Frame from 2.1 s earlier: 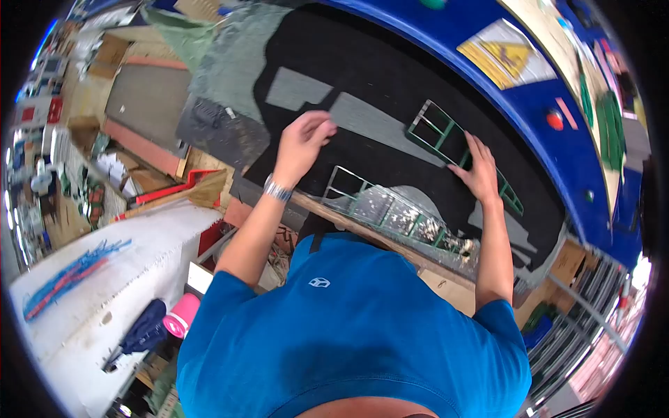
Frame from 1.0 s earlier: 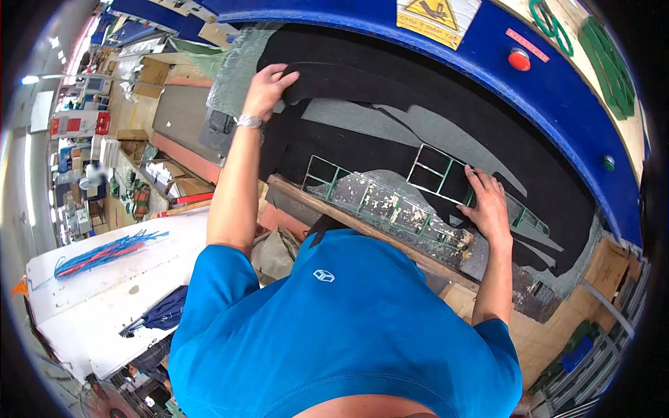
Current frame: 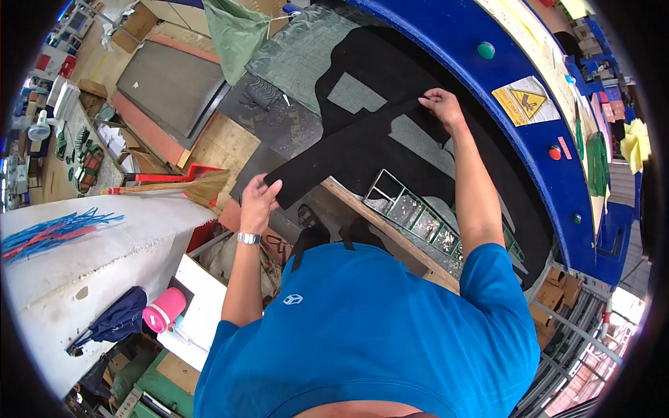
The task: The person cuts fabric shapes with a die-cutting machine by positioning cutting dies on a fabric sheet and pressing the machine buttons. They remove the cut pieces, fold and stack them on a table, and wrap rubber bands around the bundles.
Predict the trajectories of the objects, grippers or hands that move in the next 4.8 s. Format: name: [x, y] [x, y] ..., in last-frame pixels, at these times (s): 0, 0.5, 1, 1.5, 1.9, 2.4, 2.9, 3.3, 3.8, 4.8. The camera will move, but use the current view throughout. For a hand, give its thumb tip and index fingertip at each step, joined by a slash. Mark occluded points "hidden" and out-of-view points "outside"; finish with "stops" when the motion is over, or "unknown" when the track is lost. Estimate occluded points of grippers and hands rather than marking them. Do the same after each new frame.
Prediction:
long black cut fabric strip: [340, 146] [340, 146] [341, 172] [324, 400] outside [299, 416] [320, 385] [340, 378] hidden hidden
stack of long black fabric strips: hidden hidden [317, 373] [317, 373] [317, 373] [317, 373] [317, 373] [317, 373] [318, 374] [312, 388]
left hand: [279, 181]/[275, 178] [282, 195]/[276, 187] [316, 203]/[279, 176] [323, 307]/[303, 286] [321, 373]/[312, 362] [324, 373]/[321, 364] [347, 364]/[347, 361] [363, 366]/[366, 361] [339, 354]/[340, 348] [329, 377]/[330, 373]
right hand: [420, 99]/[425, 97] [401, 90]/[409, 88] [374, 101]/[380, 85] outside outside outside [291, 400]/[287, 400] [313, 397]/[309, 397] [292, 377]/[284, 372] [298, 393]/[300, 389]

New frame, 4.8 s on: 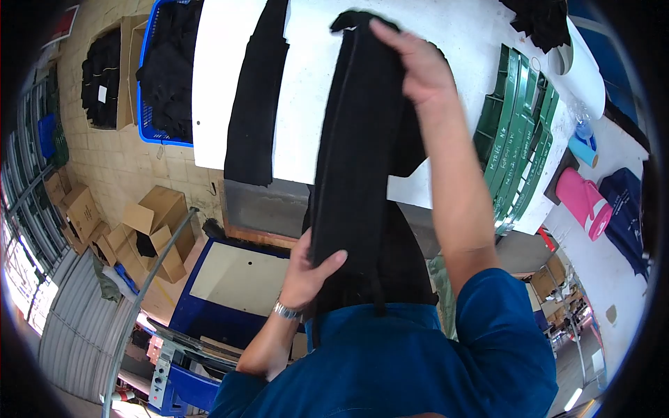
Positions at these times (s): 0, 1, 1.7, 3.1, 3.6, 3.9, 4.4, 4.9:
stack of long black fabric strips: [358, 146] [419, 92] [412, 91] [415, 71] [409, 83] [418, 86] [434, 80] [430, 114]
rounded black fabric pieces: [412, 141] [412, 141] [412, 141] [405, 138] [399, 135] [406, 136] [422, 127] [411, 129]
left hand: [341, 252]/[332, 222] [395, 13]/[419, 48] [410, 43]/[379, 33] [409, 88]/[406, 80] [402, 70]/[385, 64] [430, 87]/[400, 76] [423, 84]/[425, 85] [424, 115]/[419, 106]
right hand: [374, 29]/[363, 30] [465, 1]/outside [436, 156]/[444, 140] [422, 83]/[422, 79] [416, 87]/[418, 83] [433, 94]/[439, 91] [442, 126]/[447, 99] [540, 67]/[541, 65]

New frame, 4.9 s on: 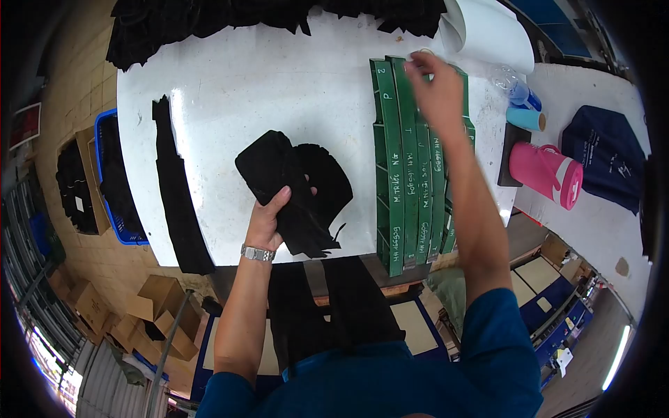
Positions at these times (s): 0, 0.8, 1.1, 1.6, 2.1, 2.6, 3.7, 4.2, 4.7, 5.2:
stack of long black fabric strips: [284, 190] [311, 192] [296, 205] [287, 238] [228, 234] [309, 198] hidden hidden hidden hidden
rounded black fabric pieces: [295, 199] [322, 185] [305, 193] [273, 211] [238, 232] [316, 199] hidden hidden hidden hidden
yellow rubber band: [423, 53] [362, 152] [335, 196] [311, 215] [284, 235] hidden hidden hidden hidden hidden
left hand: [288, 188]/[295, 174] [320, 215]/[321, 180] [302, 221]/[309, 197] [289, 248]/[282, 213] [240, 254]/[244, 225] [307, 222]/[288, 197] [258, 300]/[264, 297] [362, 292]/[361, 280] [419, 347]/[417, 335] [413, 343]/[410, 333]
right hand: [408, 64]/[412, 59] [342, 190]/[340, 178] [340, 200]/[331, 172] [282, 303]/[221, 236] [403, 203]/[339, 142] [304, 273]/[279, 226] [347, 402]/[359, 394] outside outside outside

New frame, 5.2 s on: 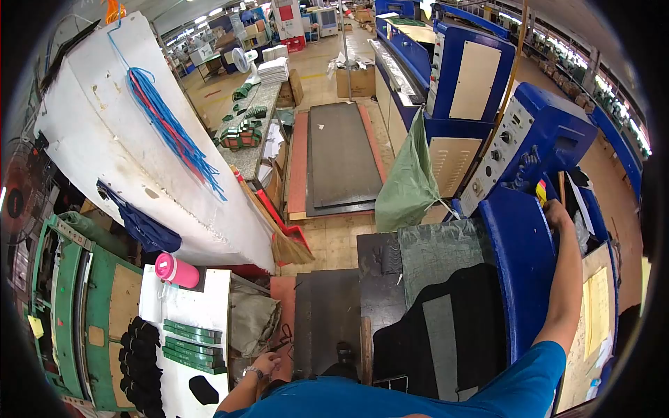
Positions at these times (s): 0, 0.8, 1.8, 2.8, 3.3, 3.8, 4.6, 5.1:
bunch of yellow rubber bands: hidden hidden [569, 208] [171, 257] [153, 312] [169, 306] [161, 316] [159, 320]
left hand: [279, 360]/[280, 358] [280, 360]/[280, 359] [275, 366]/[276, 364] outside outside outside outside outside
right hand: [541, 217]/[543, 217] [545, 208]/[553, 211] [573, 214]/[572, 213] [156, 281]/[159, 268] [151, 314]/[150, 311] [167, 306]/[169, 305] [160, 316]/[161, 314] [157, 320]/[158, 319]

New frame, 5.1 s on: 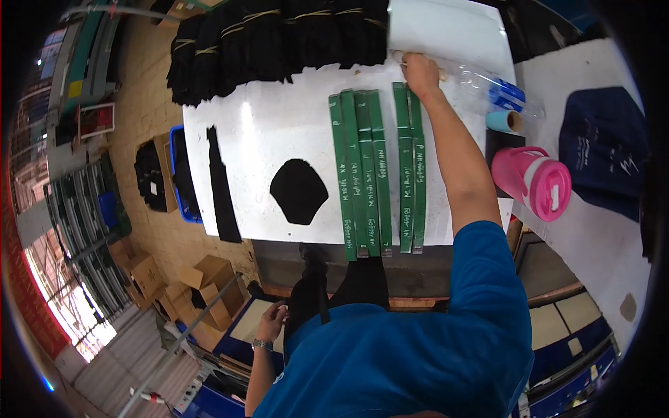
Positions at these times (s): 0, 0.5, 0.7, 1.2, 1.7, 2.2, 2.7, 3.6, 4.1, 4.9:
stack of long black fabric strips: [221, 188] [221, 188] [221, 188] [227, 187] [227, 188] [222, 221] [263, 204] [283, 187] [300, 186] [291, 180]
bunch of yellow rubber bands: [405, 65] [425, 67] stops
left hand: [284, 307]/[285, 302] [284, 300]/[284, 294] [262, 278]/[261, 272] [231, 221]/[221, 218] [229, 219]/[222, 217] [215, 246]/[223, 234] [260, 251]/[264, 232] [258, 148]/[298, 155] [280, 183]/[275, 179] [298, 194]/[295, 194]
right hand: [404, 63]/[405, 62] [404, 61]/[406, 60] [343, 91]/[346, 85] [248, 223]/[253, 218] [237, 215]/[244, 216] [231, 207]/[229, 218] [253, 149]/[259, 140] [271, 193]/[269, 174] [317, 199]/[326, 191] [297, 186]/[301, 184]

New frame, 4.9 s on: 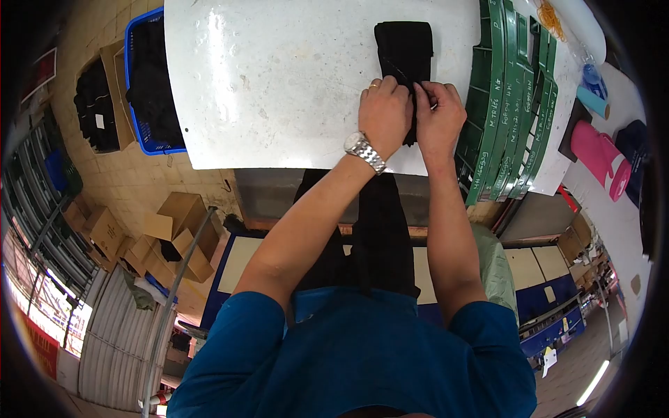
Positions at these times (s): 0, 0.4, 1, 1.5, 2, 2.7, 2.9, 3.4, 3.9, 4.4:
stack of long black fabric strips: [405, 75] [405, 78] [411, 67] [410, 83] [378, 129] [515, 160] [475, 220] [182, 156] [292, 66] hidden
rounded black fabric pieces: [402, 92] [406, 94] [416, 76] [419, 83] [385, 132] [526, 176] [480, 243] [176, 183] [286, 71] hidden
yellow rubber band: hidden hidden hidden hidden hidden [541, 156] [570, 263] [208, 218] [291, 55] hidden
left hand: [410, 98]/[402, 98] [409, 93]/[395, 83] [423, 79]/[387, 77] [420, 91]/[405, 75] [378, 148]/[370, 128] [513, 211]/[505, 159] [468, 287]/[477, 206] [139, 224]/[142, 159] [264, 98]/[263, 38] outside
right hand: [420, 87]/[424, 85] [418, 94]/[425, 87] [424, 99]/[432, 82] [466, 115]/[476, 99] [535, 3]/outside [544, 162]/[548, 139] unknown

